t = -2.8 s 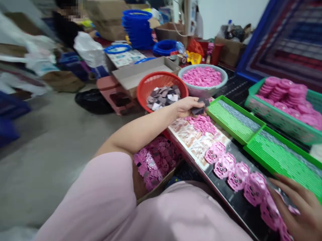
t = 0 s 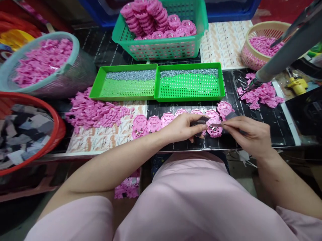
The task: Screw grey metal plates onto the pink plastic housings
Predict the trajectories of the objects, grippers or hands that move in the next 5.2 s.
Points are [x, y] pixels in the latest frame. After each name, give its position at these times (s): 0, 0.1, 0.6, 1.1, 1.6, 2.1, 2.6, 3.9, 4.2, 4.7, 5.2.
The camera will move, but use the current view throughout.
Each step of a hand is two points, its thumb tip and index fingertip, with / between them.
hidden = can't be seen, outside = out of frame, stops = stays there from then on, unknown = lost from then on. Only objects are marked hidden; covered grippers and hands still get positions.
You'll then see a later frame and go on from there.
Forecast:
handful of grey metal plates: [198, 124] [192, 122] [199, 134] [183, 140] [182, 148] [177, 139] [171, 139] [144, 147] [143, 152] [140, 153] [136, 151]
dark grey metal plate: hidden hidden hidden hidden hidden hidden hidden hidden hidden [146, 138] [154, 132]
left hand: [208, 128]/[208, 128] [205, 127]/[202, 128] [205, 140]/[208, 115] [194, 133]/[196, 136] [195, 140]/[191, 148] [182, 146]/[190, 134] [178, 146]/[184, 134] [153, 143]/[153, 143] [153, 138]/[153, 144] [146, 142]/[151, 151] [138, 155]/[148, 135]
right hand: [226, 130]/[220, 126] [227, 130]/[221, 126] [213, 132]/[209, 125] [207, 130]/[204, 126] [206, 142]/[195, 142] [207, 134]/[198, 128] [192, 125]/[194, 124] [162, 129]/[165, 128] [153, 136]/[154, 133] [158, 138]/[148, 139] [151, 130]/[152, 128]

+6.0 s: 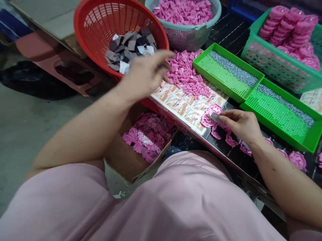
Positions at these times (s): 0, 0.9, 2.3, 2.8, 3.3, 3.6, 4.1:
pink plastic housing: [297, 161] [297, 161] [303, 171] [297, 170] [298, 168] [303, 166] [304, 160]
grey metal plate: [216, 118] [208, 115] [208, 115] [208, 115] [208, 115] [208, 115] hidden
left hand: [166, 75]/[176, 61] [273, 153]/[276, 147] [307, 182]/[293, 166] [300, 180]/[294, 166] [297, 176]/[293, 173] [297, 173]/[292, 171] [297, 168]/[290, 167]
right hand: [219, 117]/[219, 116] outside unknown

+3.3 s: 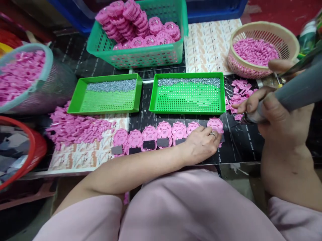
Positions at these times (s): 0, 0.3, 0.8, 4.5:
grey electric screwdriver: [294, 94] [291, 96] hidden [258, 49]
pink plastic housing: [215, 129] [218, 124] [216, 119] [217, 122]
left hand: [217, 139]/[218, 135] [216, 135]/[218, 132] [214, 130]/[213, 132] [212, 129]/[212, 131]
right hand: [260, 101]/[274, 68] [260, 105]/[270, 80] unknown

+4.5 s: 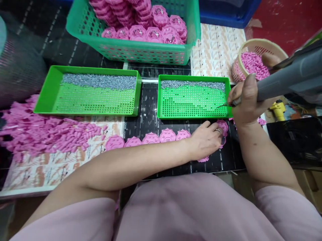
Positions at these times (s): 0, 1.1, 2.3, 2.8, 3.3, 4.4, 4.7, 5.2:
grey electric screwdriver: [284, 80] [307, 161] [287, 80] [291, 86] [301, 157] [309, 82] [291, 72] [296, 100]
left hand: [216, 138]/[215, 139] [214, 137]/[213, 137] [213, 137]/[212, 139] [218, 141]/[217, 135] [218, 145]/[216, 132] [221, 146]/[216, 135] [222, 146]/[221, 134] [219, 151]/[223, 137]
right hand: [248, 75]/[248, 70] [277, 148]/[296, 125] [252, 74]/[259, 77] [268, 72]/[263, 83] [277, 146]/[264, 152] [292, 65]/[291, 77] [261, 65]/[270, 63] unknown

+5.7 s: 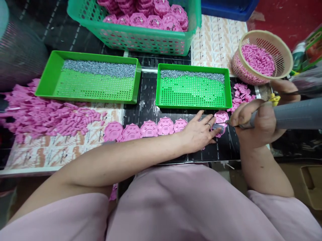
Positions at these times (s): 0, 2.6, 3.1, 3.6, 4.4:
grey electric screwdriver: [292, 115] hidden [268, 69] [266, 86] [262, 123]
left hand: [215, 140]/[220, 128] [204, 131]/[199, 128] stops

